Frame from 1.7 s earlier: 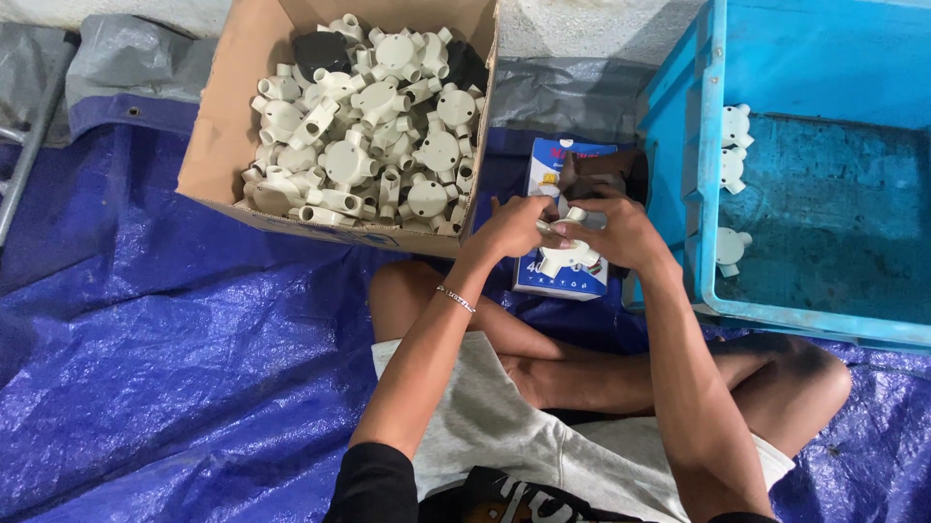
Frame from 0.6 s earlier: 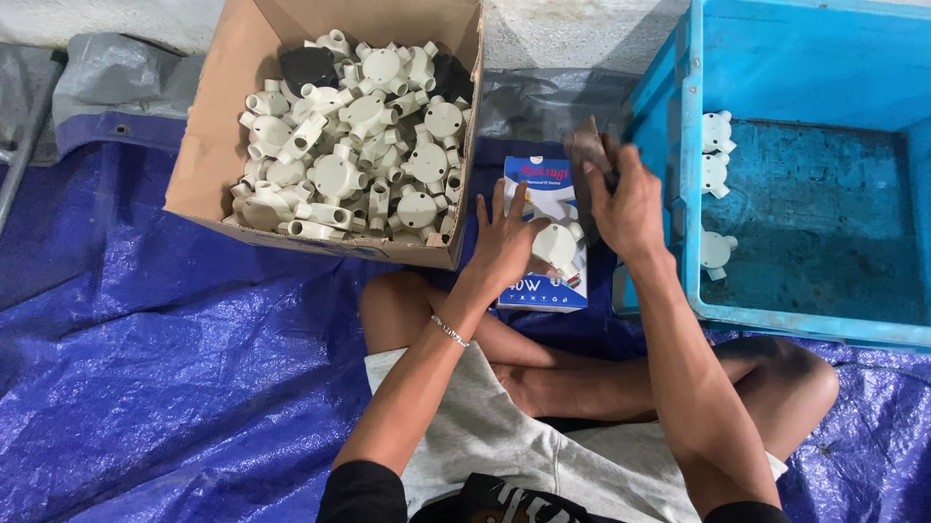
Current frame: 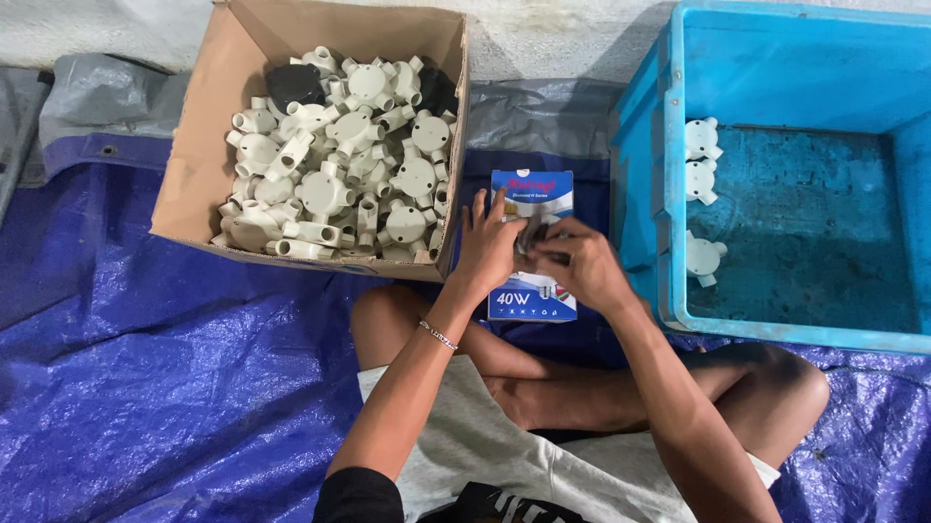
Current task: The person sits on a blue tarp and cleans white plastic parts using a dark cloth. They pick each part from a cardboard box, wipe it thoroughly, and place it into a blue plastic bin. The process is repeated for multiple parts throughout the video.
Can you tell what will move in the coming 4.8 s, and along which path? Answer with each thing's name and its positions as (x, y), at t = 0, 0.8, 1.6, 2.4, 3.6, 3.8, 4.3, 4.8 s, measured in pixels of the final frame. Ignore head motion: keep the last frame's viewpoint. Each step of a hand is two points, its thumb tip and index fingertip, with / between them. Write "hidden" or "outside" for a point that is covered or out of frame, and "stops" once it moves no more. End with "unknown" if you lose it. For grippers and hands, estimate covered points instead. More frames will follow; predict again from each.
dark cloth: (538, 237) (537, 240) (558, 227) (534, 240) (555, 256) (540, 257) (561, 248) (554, 254)
left hand: (525, 259)/(523, 230) (528, 270)/(523, 225) (538, 275)/(533, 226) (537, 273)/(528, 224) (532, 276)/(532, 226) (526, 270)/(529, 227) (539, 281)/(537, 226) (530, 276)/(530, 231)
right hand: (535, 262)/(533, 249) (530, 268)/(535, 258) (552, 242)/(559, 236) (525, 258)/(526, 252) (537, 247)/(548, 239) (524, 266)/(531, 253) (544, 234)/(557, 225) (550, 268)/(552, 256)

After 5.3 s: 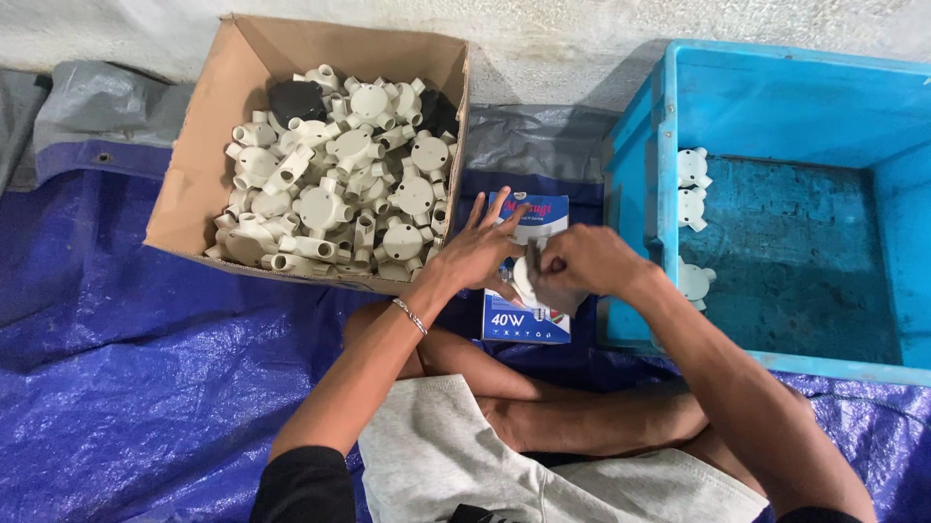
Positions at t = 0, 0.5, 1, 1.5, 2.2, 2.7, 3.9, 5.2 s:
white plastic junction box: (528, 276) (528, 268) (524, 272) (527, 265) (531, 258) (528, 254) (528, 268) (536, 262)
dark cloth: (551, 276) (552, 253) (539, 256) (554, 286) (551, 239) (555, 265) (553, 266) (557, 279)
left hand: (521, 309)/(523, 259) (524, 301)/(527, 248) (517, 303)/(513, 253) (514, 302)/(519, 246) (521, 292)/(527, 233) (512, 265)/(520, 231) (531, 287)/(518, 243) (522, 257)/(537, 217)
right hand: (551, 278)/(546, 276) (548, 254)/(550, 247) (529, 267)/(529, 265) (539, 297)/(542, 287) (549, 230)/(555, 219) (547, 265)/(539, 259) (545, 264)/(538, 257) (544, 315)/(545, 273)

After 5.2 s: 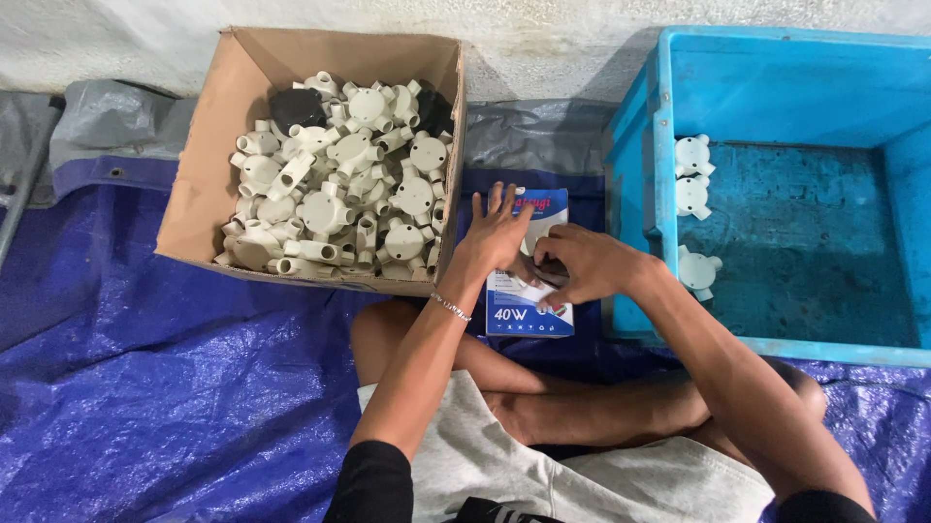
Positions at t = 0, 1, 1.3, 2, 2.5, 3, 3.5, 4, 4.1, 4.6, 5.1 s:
white plastic junction box: (535, 256) (544, 215) (537, 208) (544, 212) (515, 228) (540, 241) (537, 240) (537, 239) (538, 240) (537, 239) (527, 252)
dark cloth: (550, 270) (578, 240) (584, 234) (606, 231) (606, 231) (606, 231) (596, 259) (633, 264) (631, 266) (616, 267) (624, 266)
left hand: (522, 252)/(534, 211) (532, 244)/(497, 199) (507, 232)/(489, 226) (528, 244)/(543, 198) (522, 259)/(513, 223) (533, 280)/(543, 223) (537, 280)/(546, 226) (534, 276)/(546, 222) (535, 277)/(546, 222) (534, 278)/(546, 223) (520, 302)/(520, 229)
right hand: (544, 308)/(544, 266) (586, 312)/(562, 252) (597, 256)/(594, 263) (558, 276)/(567, 262) (578, 306)/(583, 270) (531, 309)/(559, 260) (590, 255)/(601, 256) (649, 229)/(685, 189) (652, 230)/(669, 187) (638, 236)/(639, 192) (655, 210)/(636, 191)

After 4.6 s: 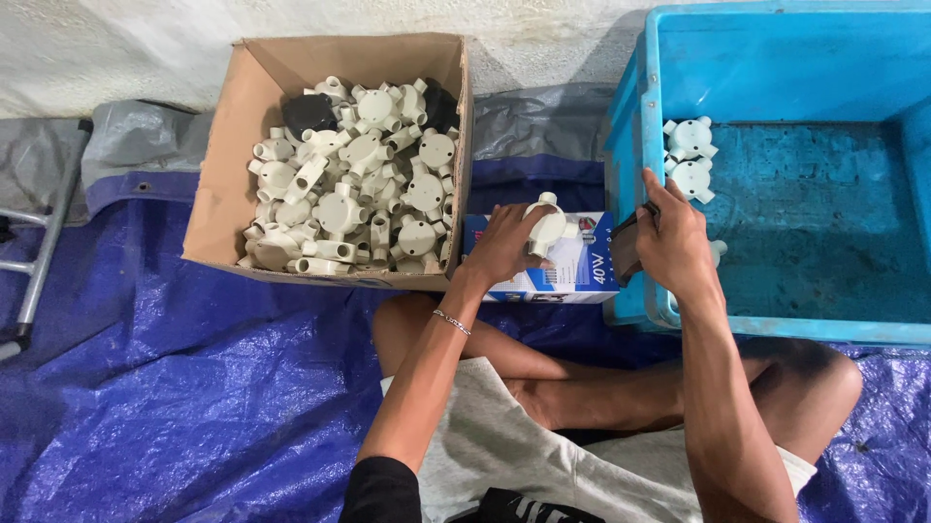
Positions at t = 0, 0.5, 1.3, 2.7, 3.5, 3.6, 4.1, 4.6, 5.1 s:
white plastic junction box: (547, 227) (538, 240) (535, 246) (547, 244) (521, 247) (528, 243) (527, 245) stops
dark cloth: (627, 247) (634, 244) (637, 305) (633, 299) (541, 239) (562, 245) (538, 255) (545, 256) (544, 249)
left hand: (546, 265)/(555, 209) (534, 290)/(530, 217) (532, 292)/(529, 221) (562, 301)/(534, 216) (519, 276)/(514, 232) (531, 271)/(519, 227) (509, 262)/(516, 229) (527, 272)/(518, 231) (524, 271)/(517, 231)
right hand: (648, 215)/(647, 171) (662, 186)/(642, 168) (632, 227)/(655, 225) (631, 182)/(662, 164) (533, 259)/(545, 251) (554, 238)/(565, 236) (530, 249)/(535, 243) (550, 258)/(555, 252) (542, 241)/(539, 233)

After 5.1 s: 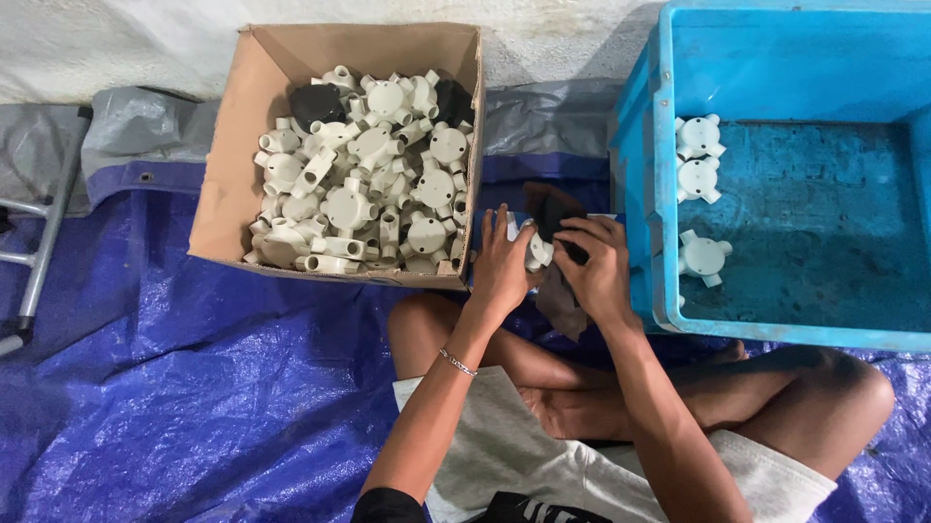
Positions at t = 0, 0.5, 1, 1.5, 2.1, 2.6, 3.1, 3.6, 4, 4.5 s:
white plastic junction box: (540, 251) (539, 250) (537, 247) (541, 253) (540, 250) (535, 258) (540, 253) (546, 239) (542, 233) (542, 226)
dark cloth: (560, 250) (560, 242) (559, 245) (560, 256) (559, 261) (555, 253) (560, 254) (567, 243) (564, 238) (566, 230)
left hand: (539, 272)/(532, 230) (542, 273)/(534, 232) (538, 273)/(533, 233) (543, 269)/(532, 227) (530, 268)/(534, 224) (528, 264)/(533, 208) (474, 243)/(468, 234) (473, 251)/(468, 241) (537, 276)/(523, 202) (532, 263)/(527, 231)
right hand: (559, 242)/(557, 235) (563, 238)/(570, 217) (557, 235)/(565, 218) (561, 254)/(563, 246) (558, 256)/(563, 249) (544, 261)/(565, 245) (541, 282)/(564, 246) (552, 265)/(573, 229) (550, 256)/(572, 219) (553, 246)/(574, 214)

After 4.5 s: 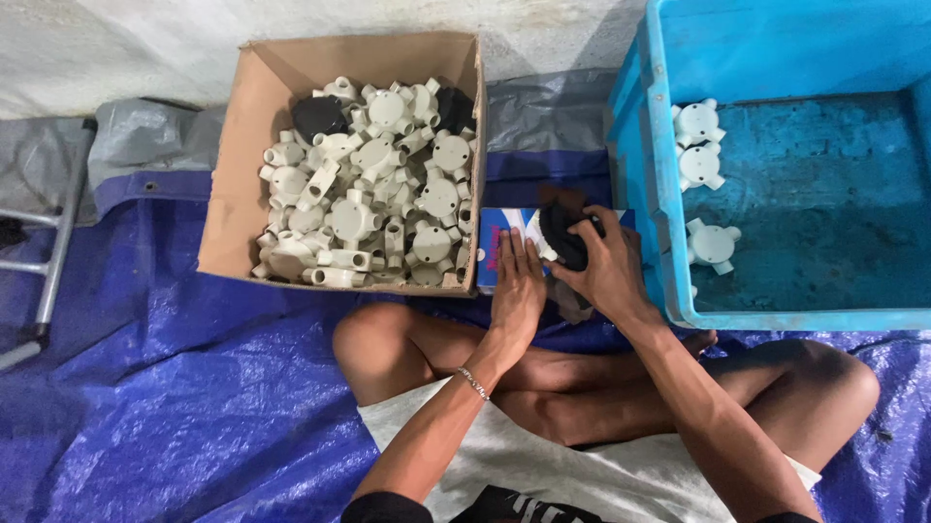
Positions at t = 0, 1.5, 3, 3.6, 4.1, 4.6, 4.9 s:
dark cloth: (566, 241) (588, 245) (588, 245) (568, 231) (566, 233) (572, 242) (570, 242)
left hand: (532, 272)/(528, 241) (582, 284)/(553, 215) (590, 284)/(557, 215) (551, 294)/(537, 214) (513, 277)/(495, 225) (476, 283)/(466, 238) (474, 285)/(471, 238)
right hand: (553, 258)/(574, 228) (641, 229)/(681, 172) (667, 230)/(696, 160) (556, 257)/(563, 198) (541, 298)/(565, 202) (567, 296)/(567, 211) (559, 306)/(565, 213)

